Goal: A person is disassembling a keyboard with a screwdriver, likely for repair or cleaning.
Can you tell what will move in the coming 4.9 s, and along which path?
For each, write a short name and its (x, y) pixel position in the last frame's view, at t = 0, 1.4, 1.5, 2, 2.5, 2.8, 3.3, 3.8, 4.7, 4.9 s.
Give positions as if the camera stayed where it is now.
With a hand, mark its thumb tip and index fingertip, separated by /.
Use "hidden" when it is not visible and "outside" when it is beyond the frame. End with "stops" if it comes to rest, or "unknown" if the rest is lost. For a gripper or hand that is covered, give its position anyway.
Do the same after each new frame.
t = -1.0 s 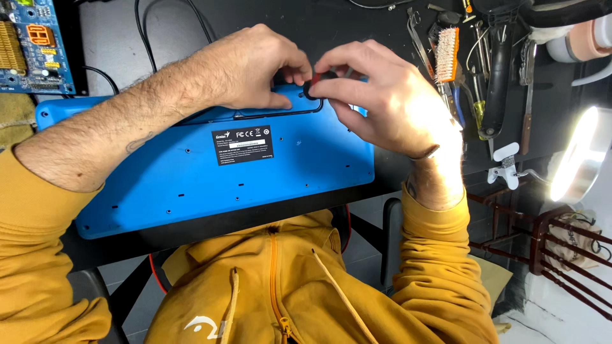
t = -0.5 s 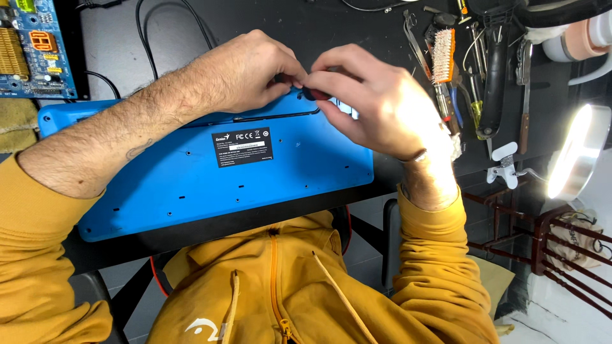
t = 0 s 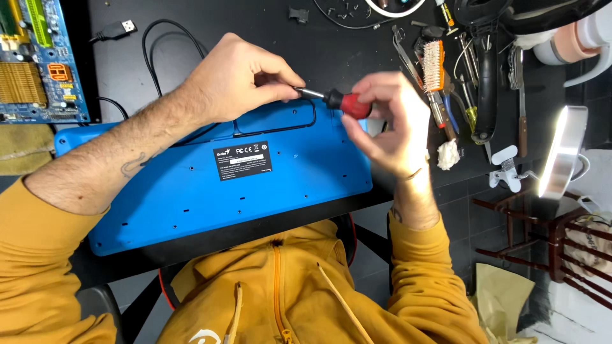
stubby red and black screwdriver: (342, 101) (392, 147) (394, 149) (344, 147) (245, 123) (226, 119) (227, 118) hidden hidden hidden
left hand: (300, 94)/(303, 87) outside outside (181, 145)/(180, 117) (216, 147)/(212, 118) (214, 145)/(211, 117) (216, 148)/(217, 118) (234, 179)/(214, 124) (244, 189)/(212, 139) (243, 190)/(213, 140)
right hand: (344, 113)/(361, 99) (390, 156)/(411, 147) (391, 155)/(410, 146) (341, 154)/(355, 140) (244, 129)/(240, 112) (227, 129)/(214, 107) (231, 133)/(243, 119) (216, 127)/(234, 107) (234, 107)/(236, 110) (232, 117)/(223, 114)

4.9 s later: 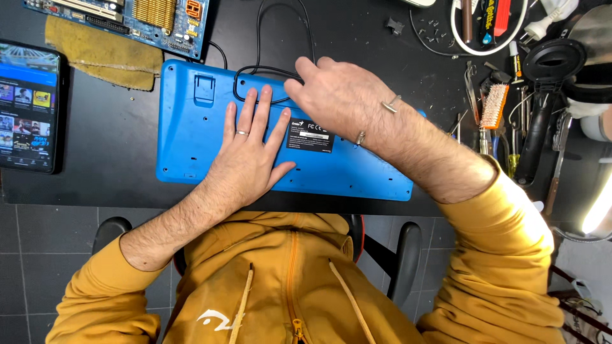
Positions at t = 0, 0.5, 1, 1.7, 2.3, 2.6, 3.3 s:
left hand: (296, 163)/(289, 108) (294, 165)/(287, 110) (293, 165)/(286, 109) (269, 93)/(291, 23) (313, 100)/(336, 41) (307, 96)/(341, 38) (321, 106)/(340, 59)
right hand: (311, 94)/(305, 89) (307, 90)/(298, 82) (322, 102)/(315, 77) (294, 100)/(324, 71) (307, 98)/(324, 72) (308, 90)/(294, 70) (303, 99)/(308, 81)

